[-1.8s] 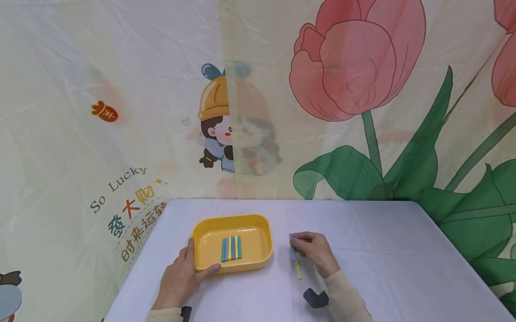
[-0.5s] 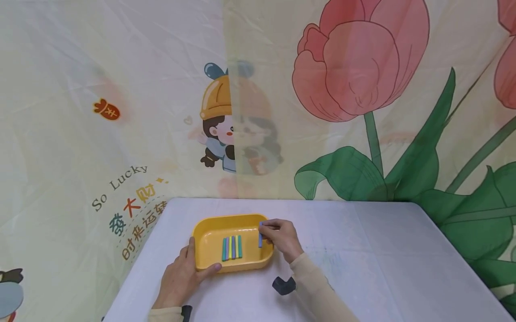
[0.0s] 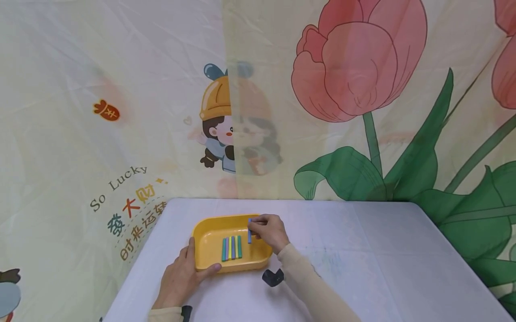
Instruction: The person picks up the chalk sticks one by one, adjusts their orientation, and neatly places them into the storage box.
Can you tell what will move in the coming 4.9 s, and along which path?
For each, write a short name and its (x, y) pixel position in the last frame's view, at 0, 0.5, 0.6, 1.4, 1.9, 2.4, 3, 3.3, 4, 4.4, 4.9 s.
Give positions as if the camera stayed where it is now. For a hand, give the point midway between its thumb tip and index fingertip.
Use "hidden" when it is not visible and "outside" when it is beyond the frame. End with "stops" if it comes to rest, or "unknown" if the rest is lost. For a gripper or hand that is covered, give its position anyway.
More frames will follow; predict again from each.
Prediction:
blue chalk stick: (249, 231) (242, 234) (242, 235) (243, 246) stops
right hand: (247, 224) (240, 229) (239, 231) (239, 240) (238, 240) (238, 238) (247, 236) (261, 235) (293, 248) (297, 259) (296, 263)

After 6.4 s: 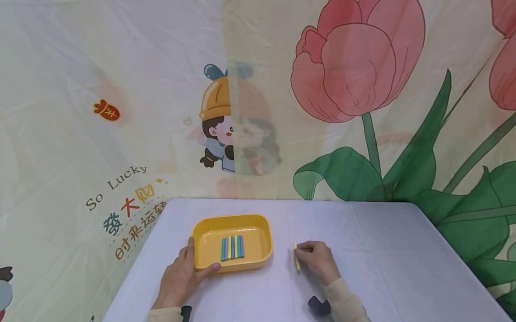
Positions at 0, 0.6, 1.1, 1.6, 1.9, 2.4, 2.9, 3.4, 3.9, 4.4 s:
yellow chalk stick: (297, 257) (291, 239) (277, 232) (258, 231) (249, 230) (246, 234) (245, 244) stops
right hand: (296, 253) (289, 234) (275, 227) (256, 227) (247, 227) (242, 231) (241, 239) stops

